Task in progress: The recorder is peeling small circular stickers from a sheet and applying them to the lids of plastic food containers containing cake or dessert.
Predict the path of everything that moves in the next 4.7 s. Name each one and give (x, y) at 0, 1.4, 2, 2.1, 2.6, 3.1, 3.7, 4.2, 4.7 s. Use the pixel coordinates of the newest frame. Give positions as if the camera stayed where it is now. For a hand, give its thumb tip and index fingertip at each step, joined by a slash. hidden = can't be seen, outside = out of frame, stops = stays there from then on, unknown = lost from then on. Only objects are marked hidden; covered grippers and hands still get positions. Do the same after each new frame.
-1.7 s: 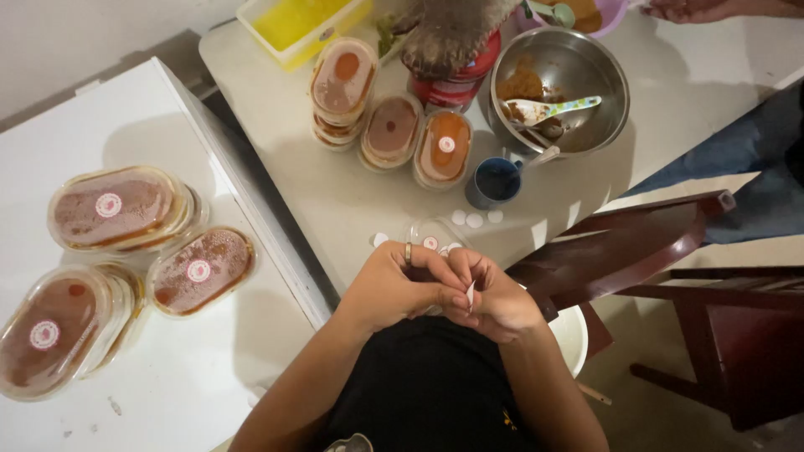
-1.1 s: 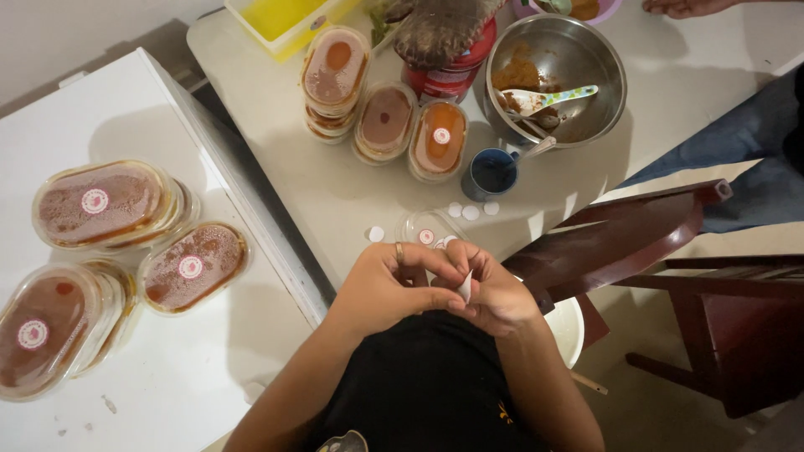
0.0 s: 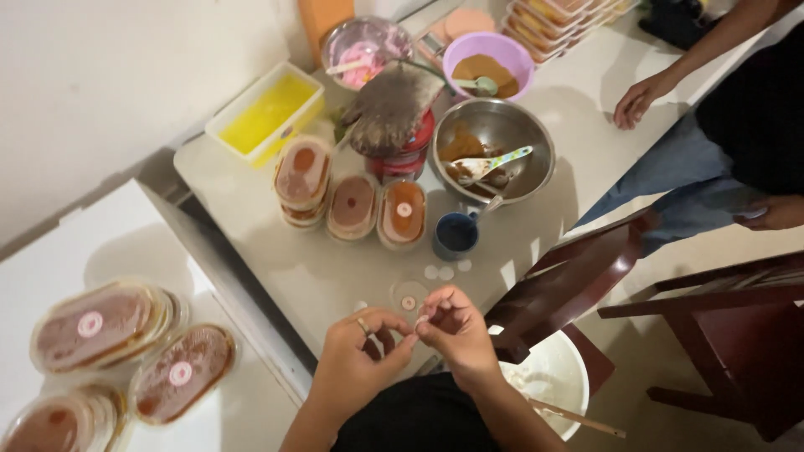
round pink-and-white sticker: (418, 326) (368, 347) (386, 340) (390, 339) (411, 330) (402, 280) (384, 311) (397, 316) (358, 323)
white round sticker backing: hidden hidden hidden hidden (400, 328) (395, 349) (389, 371) stops
left hand: (412, 343)/(407, 333) (368, 355)/(366, 360) (403, 353)/(407, 355) (405, 354)/(409, 358) (381, 337)/(386, 342) (370, 346)/(367, 321) (376, 321)/(373, 317) (388, 324)/(389, 326) (350, 332)/(351, 331)
right hand: (418, 328)/(428, 305) (374, 330)/(365, 293) (413, 345)/(400, 347) (419, 344)/(410, 346) (429, 326)/(421, 329) (430, 305)/(419, 283) (429, 299)/(424, 296) (409, 320)/(409, 319) (406, 323)/(403, 326)

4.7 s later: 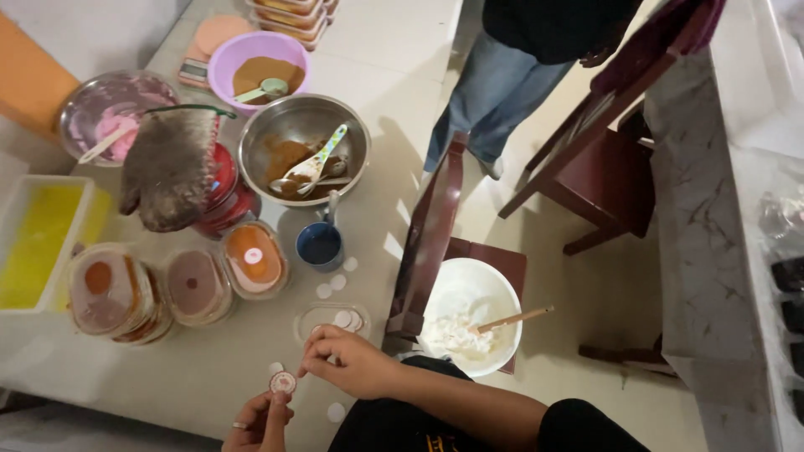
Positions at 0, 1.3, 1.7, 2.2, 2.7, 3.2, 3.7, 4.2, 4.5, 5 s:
round pink-and-white sticker: (283, 383) (242, 240) (238, 246) (232, 257) (226, 259) (226, 259) (236, 252) (220, 264) (214, 279) outside
oval tub of dark brown dessert: (193, 284) (193, 284) (193, 284) (193, 284) (193, 284) (193, 284) (214, 267) (200, 278) (195, 292) outside
left hand: (278, 396)/(280, 394) (256, 446)/(233, 435) outside outside outside outside outside/(232, 450) outside/(231, 450) (246, 448)/(232, 444) (244, 437)/(234, 433)
right hand: (309, 370)/(309, 373) (250, 236)/(254, 232) (245, 240)/(252, 235) (237, 255)/(249, 246) (226, 262)/(228, 229) (209, 255)/(215, 207) (225, 247)/(234, 206) (214, 244)/(214, 207) (214, 249)/(218, 219) (124, 396)/(158, 366)

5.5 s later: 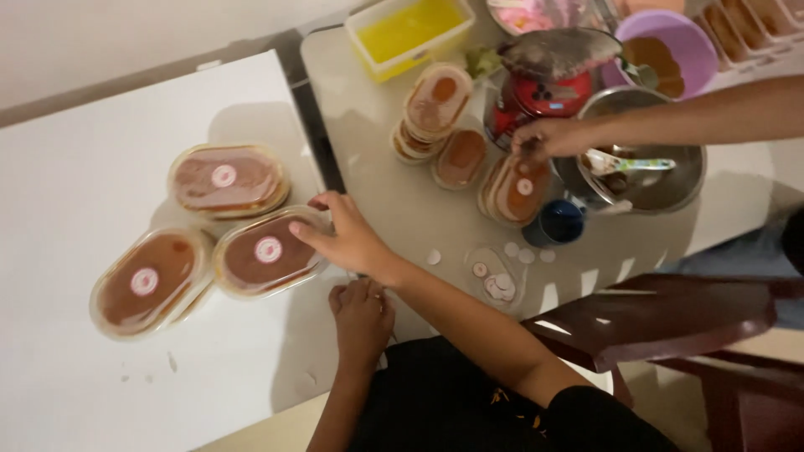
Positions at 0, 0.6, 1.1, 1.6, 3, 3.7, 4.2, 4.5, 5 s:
stacked oval tubs of orange-brown dessert: (520, 188) (520, 188) (520, 179) (452, 201) (200, 351) stops
round pink-and-white sticker: (480, 270) (480, 270) (480, 270) (480, 270) (480, 270) (473, 292) (468, 309) (470, 308) (468, 303)
left hand: (388, 298)/(382, 289) (385, 295)/(383, 287) (356, 284)/(343, 279) (310, 265)/(293, 223) (352, 337)/(326, 306) (427, 310)/(434, 295) (455, 309)/(460, 303) (463, 310)/(464, 306) (465, 296)/(463, 294)
right hand: (296, 230)/(316, 204) (516, 236)/(521, 237) (516, 188)/(521, 204) (470, 215)/(468, 213) (479, 372)/(478, 363) (479, 257)/(482, 251) (470, 313)/(473, 310) (471, 312)/(477, 309) (470, 319)/(473, 304)

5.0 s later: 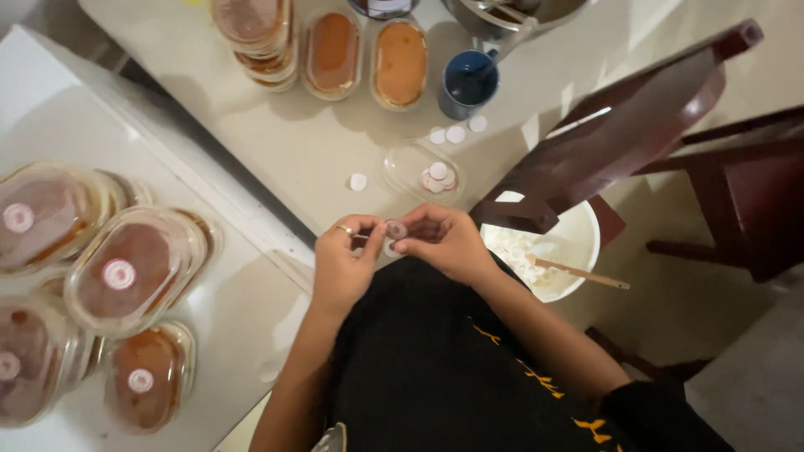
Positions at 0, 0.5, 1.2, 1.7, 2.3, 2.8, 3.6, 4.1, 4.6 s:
round pink-and-white sticker: (396, 231) (410, 216) (403, 219) (409, 219) (404, 217) (395, 219) (393, 211) (391, 210) (391, 217)
right hand: (400, 248)/(400, 231) (413, 214)/(412, 208) (408, 222)/(407, 216) (412, 219)/(411, 213) (406, 222)/(418, 202) (406, 224)/(396, 216) (402, 225)/(396, 209) (403, 227)/(397, 213) (406, 232)/(398, 221)

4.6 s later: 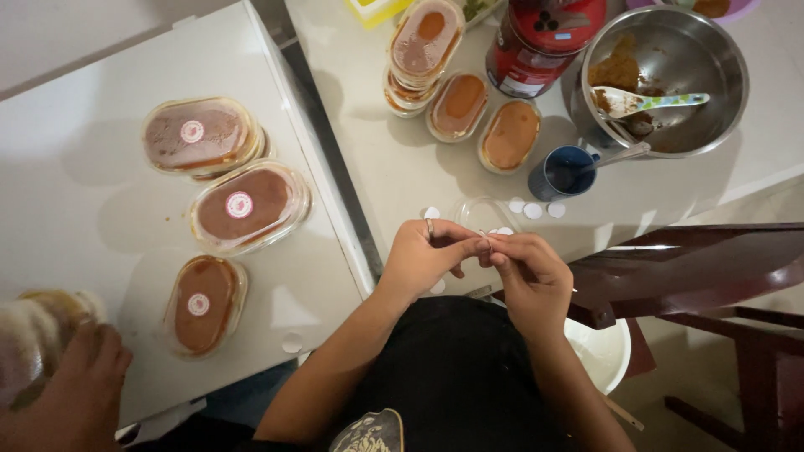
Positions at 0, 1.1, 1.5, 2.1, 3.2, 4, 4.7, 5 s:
round pink-and-white sticker: (486, 237) (497, 225) (491, 234) (506, 227) (501, 236) (521, 251) stops
left hand: (482, 241)/(482, 244) (488, 240)/(490, 237) (481, 241)/(477, 245) (495, 240)/(500, 236) (495, 248)/(496, 248) (501, 256)/(509, 251) (493, 241)/(506, 246) (500, 245)/(509, 247)
right hand: (493, 255)/(492, 243) (499, 251)/(497, 231) (492, 256)/(490, 236) (509, 248)/(509, 227) (507, 252)/(506, 242) (516, 255)/(522, 249) (525, 252)/(525, 243) (523, 249)/(520, 238)

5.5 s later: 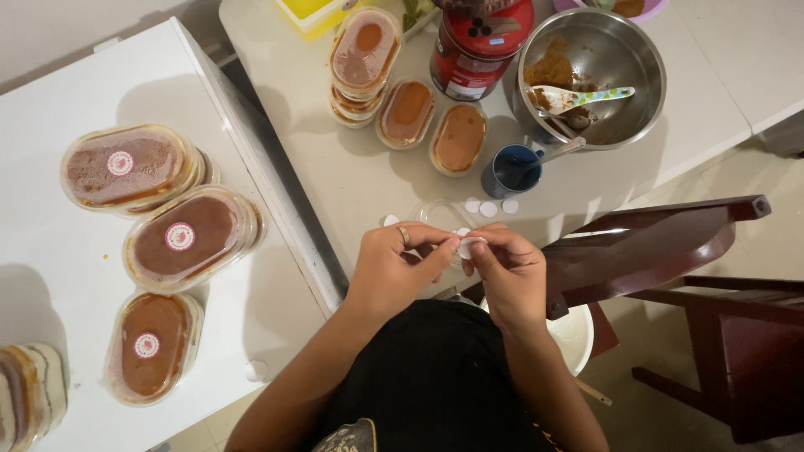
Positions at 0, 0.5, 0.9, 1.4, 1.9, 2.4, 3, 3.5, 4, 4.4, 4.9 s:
round pink-and-white sticker: (471, 244) (463, 241) (449, 240) (423, 252) (379, 225) (388, 237) (455, 144) (459, 142) (456, 151) stops
white round sticker backing: (470, 249) (466, 245) (450, 249) (430, 254) hidden hidden hidden hidden hidden hidden hidden
left hand: (453, 247)/(458, 244) (452, 242)/(454, 244) (443, 244)/(445, 244) (417, 252)/(418, 251) (358, 231)/(367, 240) (375, 240)/(379, 249) (323, 258)/(355, 263) (326, 273)/(340, 272) stops
right hand: (476, 246)/(473, 238) (468, 242)/(466, 222) (452, 249)/(457, 240) (434, 253)/(441, 250) (436, 297)/(417, 283) (400, 248)/(402, 244) (459, 143)/(470, 141) (467, 136)/(480, 132) (462, 150)/(470, 149) (462, 146)/(479, 145) (458, 145)/(479, 138)

